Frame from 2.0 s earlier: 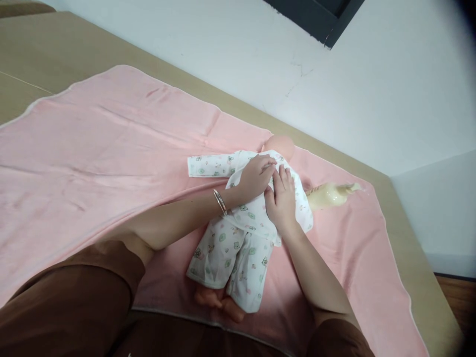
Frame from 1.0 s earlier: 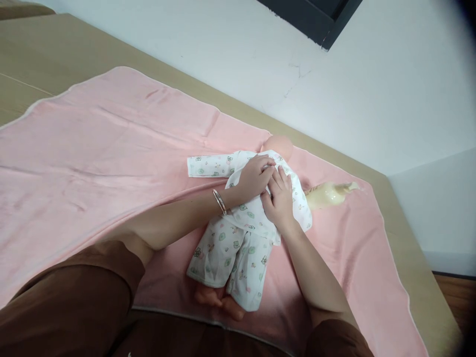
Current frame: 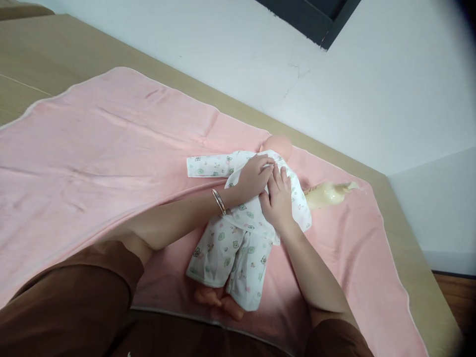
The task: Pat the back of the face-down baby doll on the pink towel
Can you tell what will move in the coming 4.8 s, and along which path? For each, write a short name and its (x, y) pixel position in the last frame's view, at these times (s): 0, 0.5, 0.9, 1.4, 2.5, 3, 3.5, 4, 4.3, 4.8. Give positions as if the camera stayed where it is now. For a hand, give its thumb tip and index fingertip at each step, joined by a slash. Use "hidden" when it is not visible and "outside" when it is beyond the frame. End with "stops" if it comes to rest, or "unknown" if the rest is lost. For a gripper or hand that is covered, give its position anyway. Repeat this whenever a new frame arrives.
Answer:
left hand: (268, 168)/(276, 167) (268, 164)/(276, 165) (268, 159)/(275, 161) (270, 169)/(269, 158) (273, 171)/(267, 158) (272, 172)/(266, 158) (271, 172)/(267, 161) stops
right hand: (263, 190)/(265, 167) (266, 188)/(274, 164) (276, 183)/(289, 159) (276, 179)/(283, 163) (276, 179)/(281, 163) (278, 177)/(282, 164) (280, 175)/(283, 163) (280, 178)/(280, 166) (276, 183)/(275, 170) (277, 181)/(277, 169)

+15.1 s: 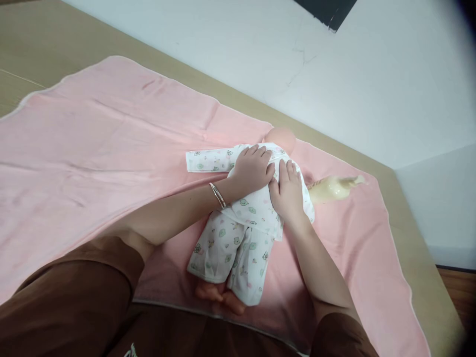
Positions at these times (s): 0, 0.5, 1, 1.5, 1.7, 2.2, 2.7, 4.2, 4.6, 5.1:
left hand: (271, 163)/(272, 154) (273, 160)/(274, 149) (275, 160)/(275, 148) (274, 159)/(275, 149) (274, 158)/(275, 148) (299, 255)/(301, 244) (344, 166)/(368, 176) unknown
right hand: (273, 178)/(281, 161) (277, 174)/(283, 157) (273, 176)/(280, 157) (269, 179)/(271, 160) (286, 180)/(281, 163) (404, 177)/(414, 149) (345, 164)/(344, 156) (260, 234)/(285, 180) (271, 181)/(264, 169) (263, 183)/(257, 174)

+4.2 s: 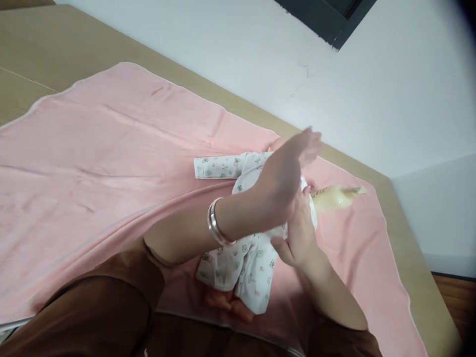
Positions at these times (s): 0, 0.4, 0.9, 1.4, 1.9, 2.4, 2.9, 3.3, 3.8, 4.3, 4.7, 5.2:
right hand: (273, 243)/(299, 192) (278, 188)/(271, 177) (270, 191)/(264, 181) (266, 193)/(260, 177) (274, 180)/(271, 164) (280, 179)/(284, 166) (281, 184)/(285, 170) (281, 181)/(287, 168) stops

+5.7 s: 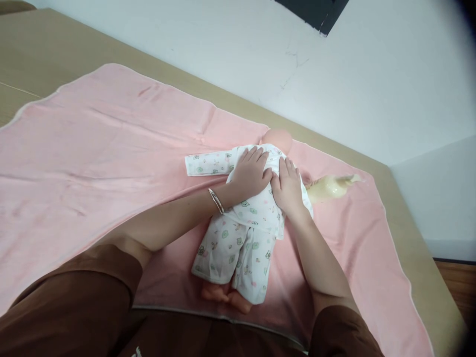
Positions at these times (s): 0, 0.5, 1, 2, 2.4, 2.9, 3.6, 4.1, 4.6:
left hand: (268, 169)/(269, 154) (268, 169)/(270, 162) (266, 168)/(269, 154) (270, 170)/(271, 165) (274, 170)/(271, 153) (271, 169)/(269, 153) (269, 168)/(267, 152) (269, 160)/(267, 142) (268, 159)/(267, 146)
right hand: (274, 174)/(280, 159) (275, 175)/(279, 166) (275, 174)/(280, 160) (275, 177)/(276, 165) (277, 172)/(278, 158) (275, 174)/(276, 158) (274, 176)/(277, 159) (267, 179)/(268, 160) (266, 180)/(269, 160)

